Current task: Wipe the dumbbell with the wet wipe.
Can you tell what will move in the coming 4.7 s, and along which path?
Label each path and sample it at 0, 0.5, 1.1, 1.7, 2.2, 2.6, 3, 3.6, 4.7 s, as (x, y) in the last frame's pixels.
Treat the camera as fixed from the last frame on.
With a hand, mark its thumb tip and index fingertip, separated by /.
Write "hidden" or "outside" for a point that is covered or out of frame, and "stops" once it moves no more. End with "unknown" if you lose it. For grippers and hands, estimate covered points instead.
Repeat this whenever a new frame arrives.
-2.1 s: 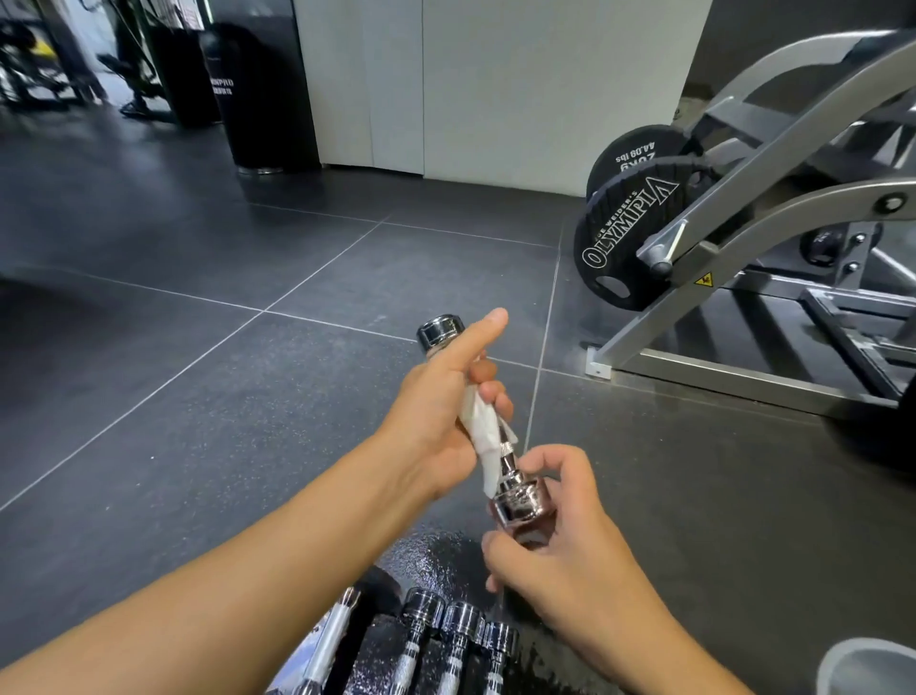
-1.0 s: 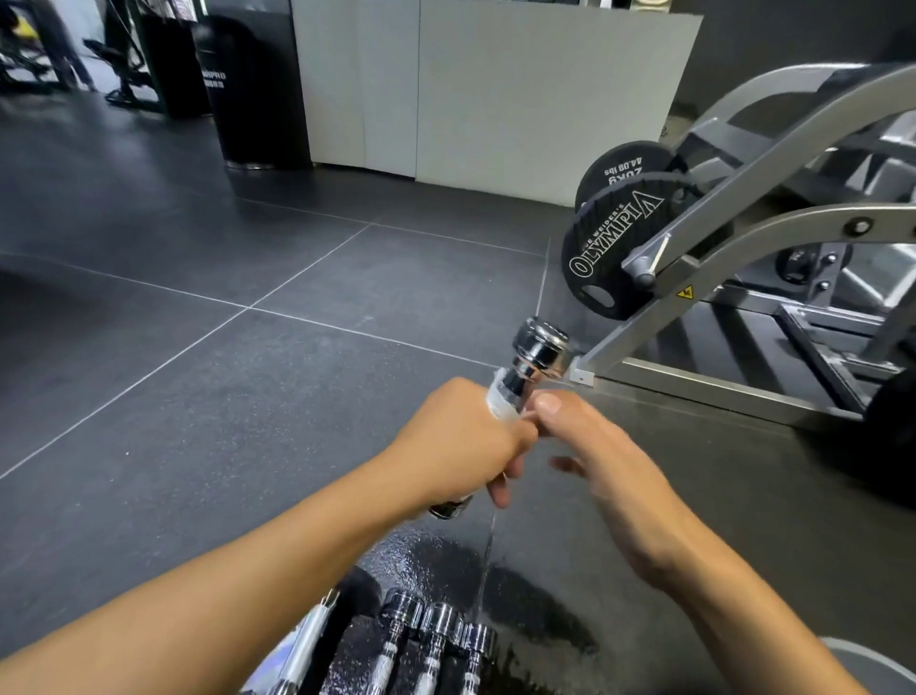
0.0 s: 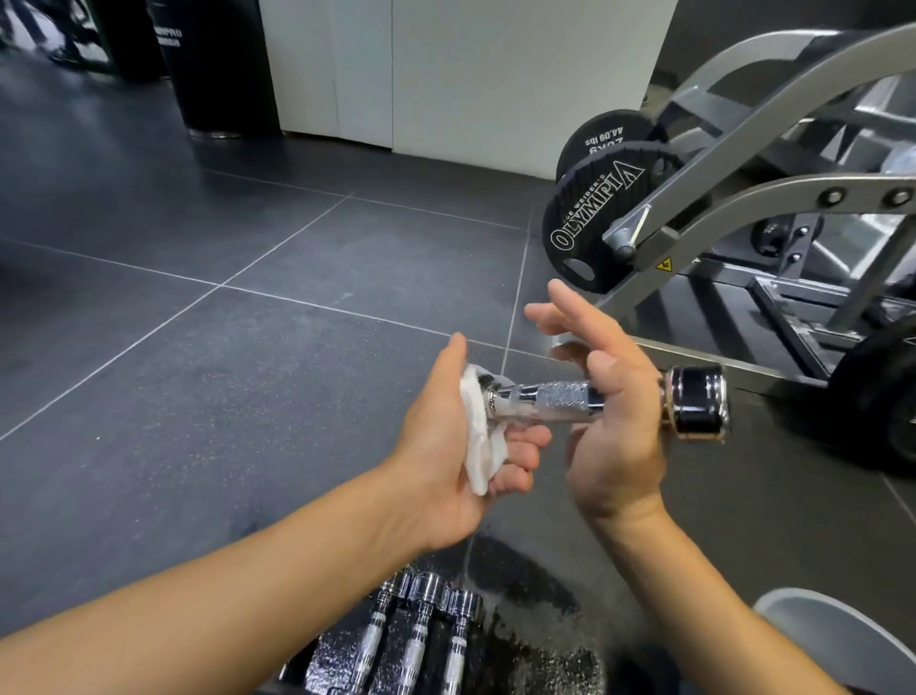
small chrome dumbbell: (575, 400) (511, 445) (514, 393) (530, 395) (560, 377) (568, 376) (561, 382) (569, 377) (597, 378)
white wet wipe: (481, 430) (454, 394) (403, 340) (467, 396) (477, 407) (490, 406) (504, 422) (512, 394) (499, 369)
left hand: (473, 329)/(540, 411) (468, 307)/(494, 358) (404, 239)/(442, 283) (491, 299)/(477, 394) (483, 373)/(503, 390) (484, 410)/(510, 364) (508, 429)/(498, 432) (506, 400)/(515, 405) (465, 368)/(479, 394)
right hand: (600, 356)/(556, 291) (507, 421)/(517, 436) (533, 372)/(530, 414) (536, 355)/(531, 390) (567, 342)/(583, 369) (572, 344)/(591, 372) (557, 353)/(583, 373) (575, 344)/(602, 369) (609, 335)/(621, 372)

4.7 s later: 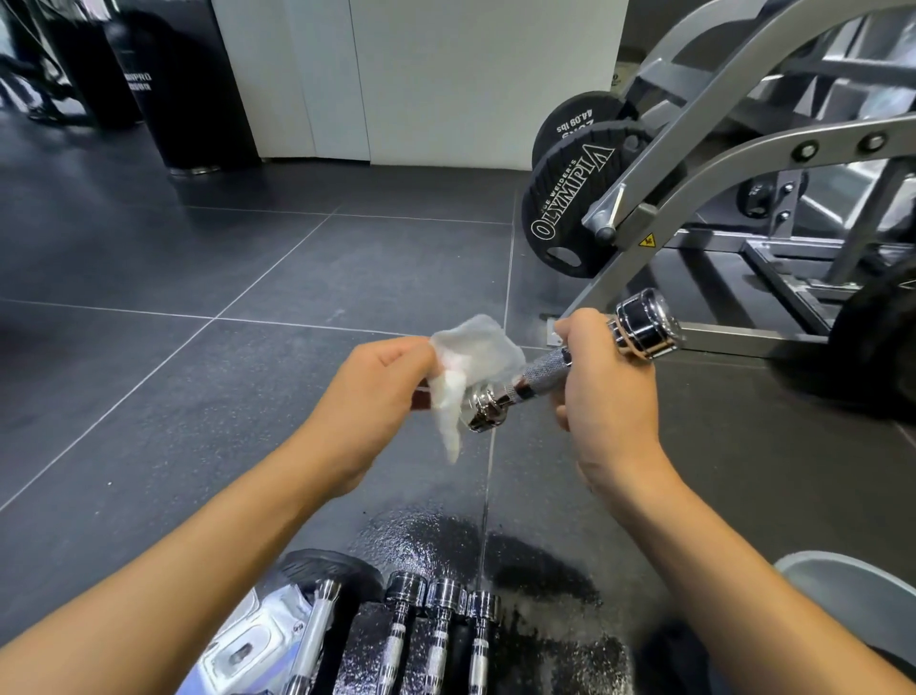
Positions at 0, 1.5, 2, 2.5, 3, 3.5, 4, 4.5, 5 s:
small chrome dumbbell: (558, 367) (551, 370) (539, 382) (593, 351) (551, 361) (553, 369) (563, 344) (542, 367) (499, 433)
white wet wipe: (467, 370) (471, 424) (461, 437) (494, 396) (485, 390) (491, 425) (485, 398) (488, 446) (502, 462)
left hand: (433, 373)/(449, 397) (507, 399)/(503, 380) (451, 364)/(479, 411) (466, 438)/(504, 365) (474, 354)/(486, 363) (478, 370)/(475, 382) (478, 333)/(456, 366) (498, 345)/(473, 387) (497, 329)/(521, 377)
right hand: (565, 323)/(581, 358) (556, 339)/(578, 368) (551, 335)/(573, 384) (612, 312)/(638, 350) (558, 329)/(573, 354) (546, 331)/(581, 368) (555, 317)/(580, 352) (527, 335)/(563, 353) (490, 323)/(536, 403)

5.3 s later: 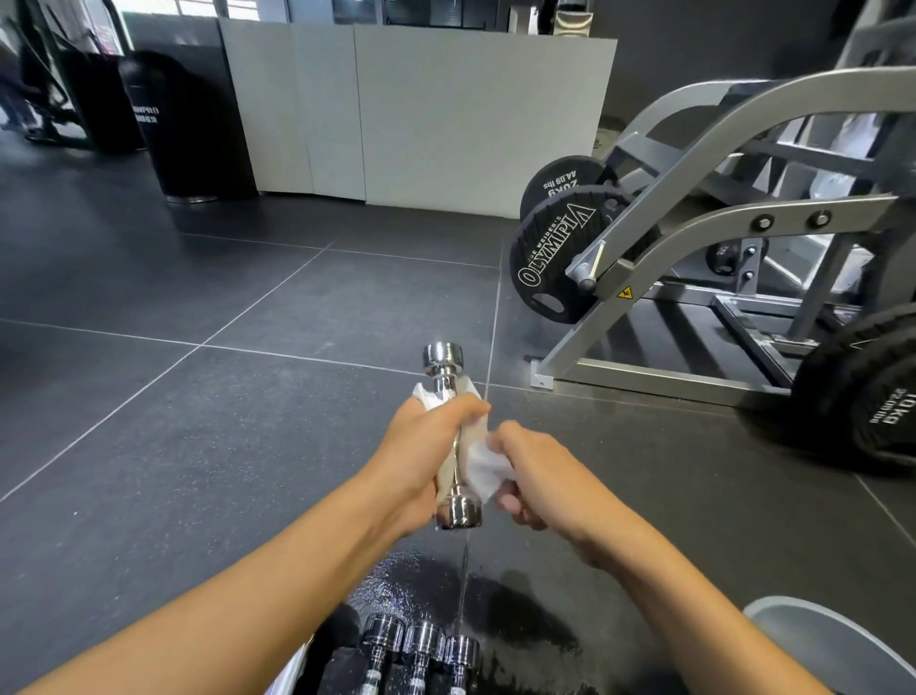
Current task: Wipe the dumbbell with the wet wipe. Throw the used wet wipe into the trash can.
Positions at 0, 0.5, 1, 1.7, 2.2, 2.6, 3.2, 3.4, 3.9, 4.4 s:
small chrome dumbbell: (452, 437) (420, 440) (424, 447) (454, 524) (486, 641) outside outside outside stops
white wet wipe: (471, 447) (434, 432) (418, 412) (404, 410) (448, 481) (427, 485) (441, 506) (442, 490) (477, 431) hidden
left hand: (489, 409)/(477, 411) (460, 398)/(440, 398) (418, 343)/(412, 382) (386, 354)/(391, 379) (464, 417)/(460, 434) (447, 428)/(440, 433) (459, 452)/(455, 454) (441, 423)/(449, 447) (475, 405)/(515, 397) (620, 423)/(661, 407)
right hand: (492, 430)/(491, 470) (425, 470)/(436, 488) (441, 512)/(424, 517) (467, 550)/(468, 585) (482, 663)/(485, 678) outside outside (472, 553)/(460, 554) (476, 435)/(477, 387) (620, 383)/(615, 349)

